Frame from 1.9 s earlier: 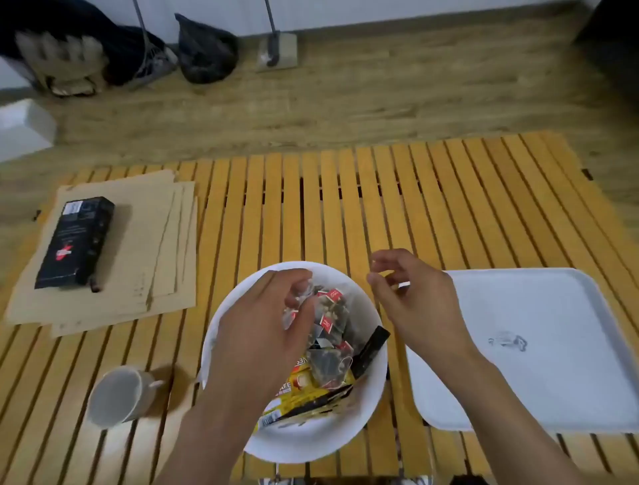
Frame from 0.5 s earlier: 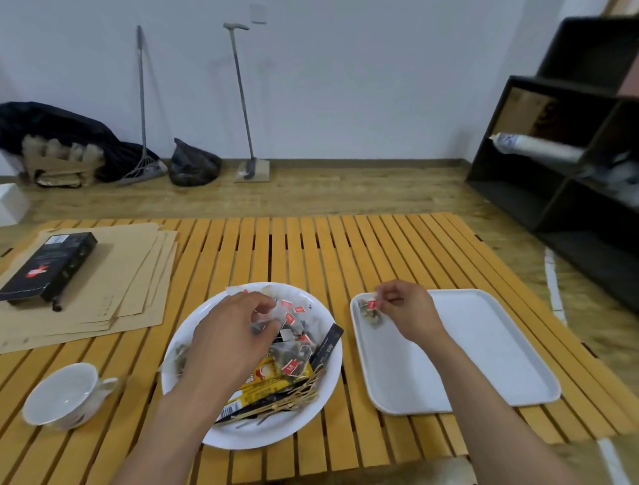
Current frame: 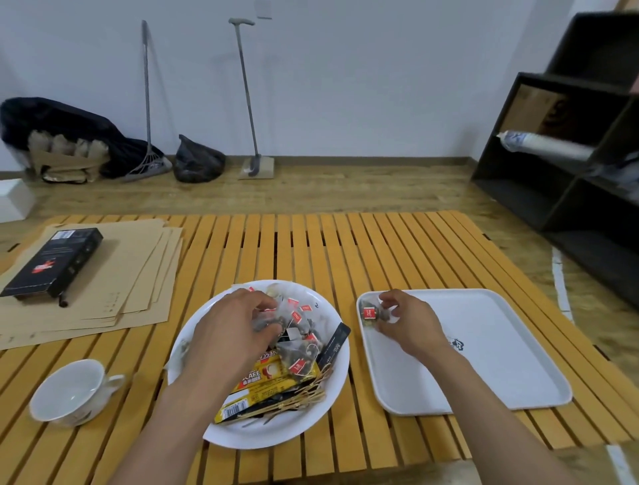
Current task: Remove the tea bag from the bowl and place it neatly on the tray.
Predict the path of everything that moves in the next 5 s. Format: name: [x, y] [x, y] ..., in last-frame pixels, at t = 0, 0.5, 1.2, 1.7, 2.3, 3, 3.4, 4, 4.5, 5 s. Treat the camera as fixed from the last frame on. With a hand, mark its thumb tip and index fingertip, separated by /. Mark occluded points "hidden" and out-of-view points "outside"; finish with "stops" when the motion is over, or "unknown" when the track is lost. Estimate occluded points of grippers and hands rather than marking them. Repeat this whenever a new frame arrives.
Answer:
pyramid tea bag with red tag: hidden hidden [319, 293] [388, 304] stops
pyramid tea bag with red tag: hidden hidden hidden hidden [298, 315] [315, 318] [321, 313] [421, 286] [413, 310] [406, 308]
left hand: [278, 322]/[276, 303] [281, 322]/[275, 303] [272, 306]/[274, 290] [287, 305]/[290, 291] [291, 308]/[290, 292] [306, 323]/[320, 294] [306, 307]/[308, 305] [308, 314]/[303, 306] [303, 308]/[300, 304] [269, 313]/[273, 295]
right hand: [376, 323]/[382, 297] [379, 303]/[379, 278] [319, 300]/[329, 299] [389, 307]/[404, 289] [372, 292]/[378, 280] [327, 317]/[321, 317] [332, 299]/[323, 313] [431, 286]/[431, 283] [427, 278]/[431, 288] [419, 309]/[425, 297]

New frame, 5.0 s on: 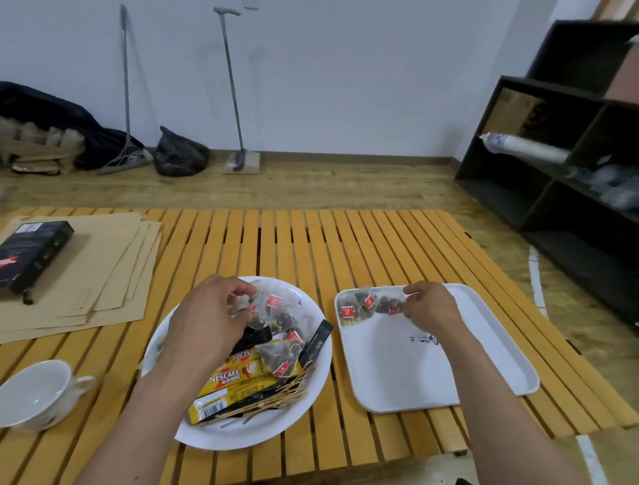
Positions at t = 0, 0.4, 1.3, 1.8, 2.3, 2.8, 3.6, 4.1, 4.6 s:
pyramid tea bag with red tag: hidden hidden [420, 294] [414, 295] [408, 301] stops
pyramid tea bag with red tag: hidden hidden [294, 305] [294, 305] [294, 305] [294, 305] [344, 293] [440, 283] [445, 314]
left hand: [250, 311]/[254, 293] [245, 313]/[250, 290] [258, 316]/[252, 294] [258, 315]/[253, 292] [260, 317]/[251, 293] [251, 318]/[243, 283] [252, 324]/[253, 306] [255, 311]/[262, 310] [251, 311]/[259, 310]
right hand: [401, 306]/[407, 294] [306, 332]/[298, 321] [420, 284]/[425, 287] [419, 295]/[418, 291] [435, 300]/[428, 279] [426, 292]/[421, 270] [352, 284]/[348, 283] [447, 282]/[437, 279] [449, 304]/[441, 303]

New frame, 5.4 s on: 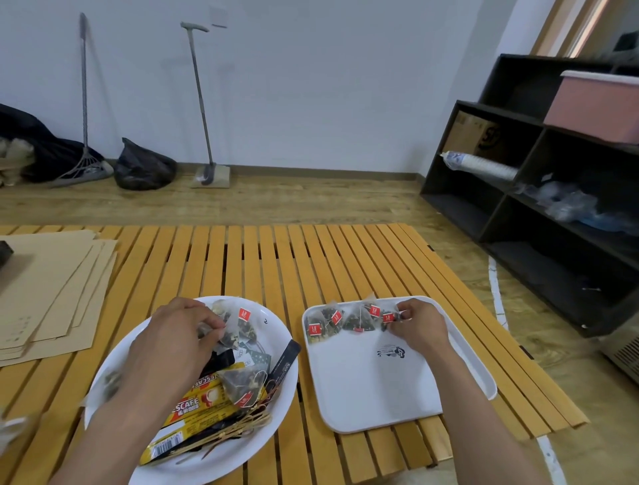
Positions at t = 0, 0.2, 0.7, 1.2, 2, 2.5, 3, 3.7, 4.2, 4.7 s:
pyramid tea bag with red tag: hidden hidden [256, 333] [280, 334] [303, 312] [416, 309] [405, 309] [405, 312] stops
left hand: [219, 331]/[224, 329] [227, 326]/[230, 324] [247, 319]/[243, 314] [266, 333]/[272, 298] [289, 323]/[284, 312] [266, 327]/[266, 322] [258, 331]/[255, 323] [257, 330]/[255, 323] [256, 330]/[253, 325] [254, 333]/[250, 326]
right hand: [391, 325]/[398, 310] [390, 323]/[407, 304] [260, 349]/[262, 313] [292, 329]/[281, 311] [308, 312]/[305, 307] [416, 304]/[423, 293] [413, 295]/[414, 300] [419, 303]/[427, 306] [421, 309]/[418, 309] [417, 321]/[408, 303]

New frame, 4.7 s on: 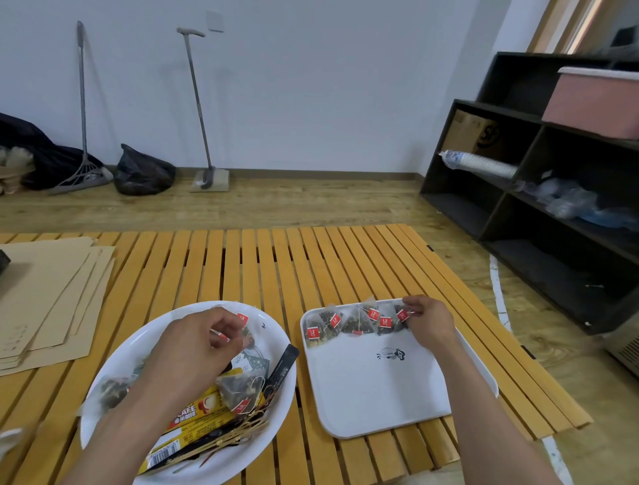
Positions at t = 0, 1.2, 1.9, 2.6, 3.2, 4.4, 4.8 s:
pyramid tea bag with red tag: hidden [252, 336] [420, 315] stops
pyramid tea bag with red tag: hidden [224, 323] [291, 336] [285, 335] [313, 331] [441, 315] [432, 308]
left hand: [250, 339]/[245, 331] [213, 316]/[216, 317] [277, 333]/[282, 334] [271, 331]/[277, 334] [285, 326]/[288, 331] [276, 340]/[283, 337] [278, 338]/[287, 335]
right hand: [416, 323]/[407, 305] [257, 320]/[261, 320] [419, 310]/[431, 298] [428, 316]/[441, 298] [322, 336]/[323, 327] [442, 320]/[448, 314] [439, 319]/[436, 312]

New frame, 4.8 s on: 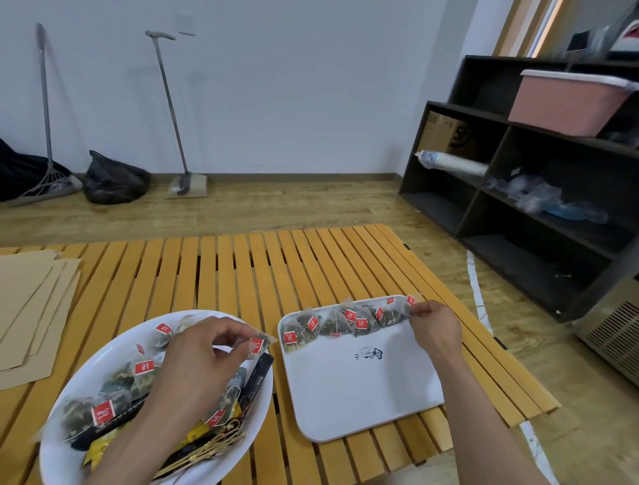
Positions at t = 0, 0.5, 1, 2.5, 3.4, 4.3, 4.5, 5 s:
pyramid tea bag with red tag: [256, 346] [257, 348] [313, 357] [294, 371] stops
pyramid tea bag with red tag: hidden hidden [179, 335] [258, 338] [325, 356] [319, 355] stops
pyramid tea bag with red tag: hidden [157, 338] [157, 338] [157, 338] [154, 337] [157, 337] [166, 318] [289, 327]
left hand: [252, 345]/[260, 342] [251, 351]/[232, 349] [187, 340]/[180, 326] [253, 342]/[256, 327] [161, 344]/[163, 325] [161, 345]/[162, 337] [153, 305]/[158, 306] [248, 342]/[250, 326]
right hand: [415, 316]/[412, 309] [261, 367]/[266, 348] [321, 352]/[311, 347] [262, 349]/[266, 337] [326, 382]/[327, 348] [323, 330]/[325, 319] [312, 326]/[317, 318] [296, 330]/[298, 321]

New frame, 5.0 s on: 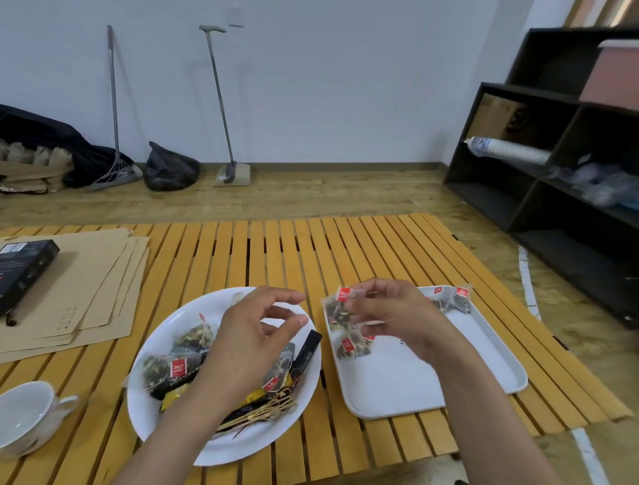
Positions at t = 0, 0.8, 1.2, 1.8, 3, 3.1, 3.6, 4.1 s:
pyramid tea bag with red tag: [340, 306] [382, 337] stops
pyramid tea bag with red tag: [276, 374] [272, 370] [294, 350] [426, 325] [422, 344] [418, 342] [407, 329] [397, 336]
left hand: [303, 317]/[306, 302] [282, 404]/[275, 357] [286, 332]/[287, 336] [290, 332]/[291, 326] [283, 337]/[282, 329] [285, 337]/[283, 328] [280, 338]/[278, 329] [219, 313]/[214, 296]
right hand: [347, 309]/[348, 301] [389, 353]/[393, 327] [323, 348]/[324, 321] [437, 316]/[431, 312] [433, 327]/[420, 318] [425, 315]/[411, 308] [416, 348]/[414, 339] [378, 300]/[380, 292]

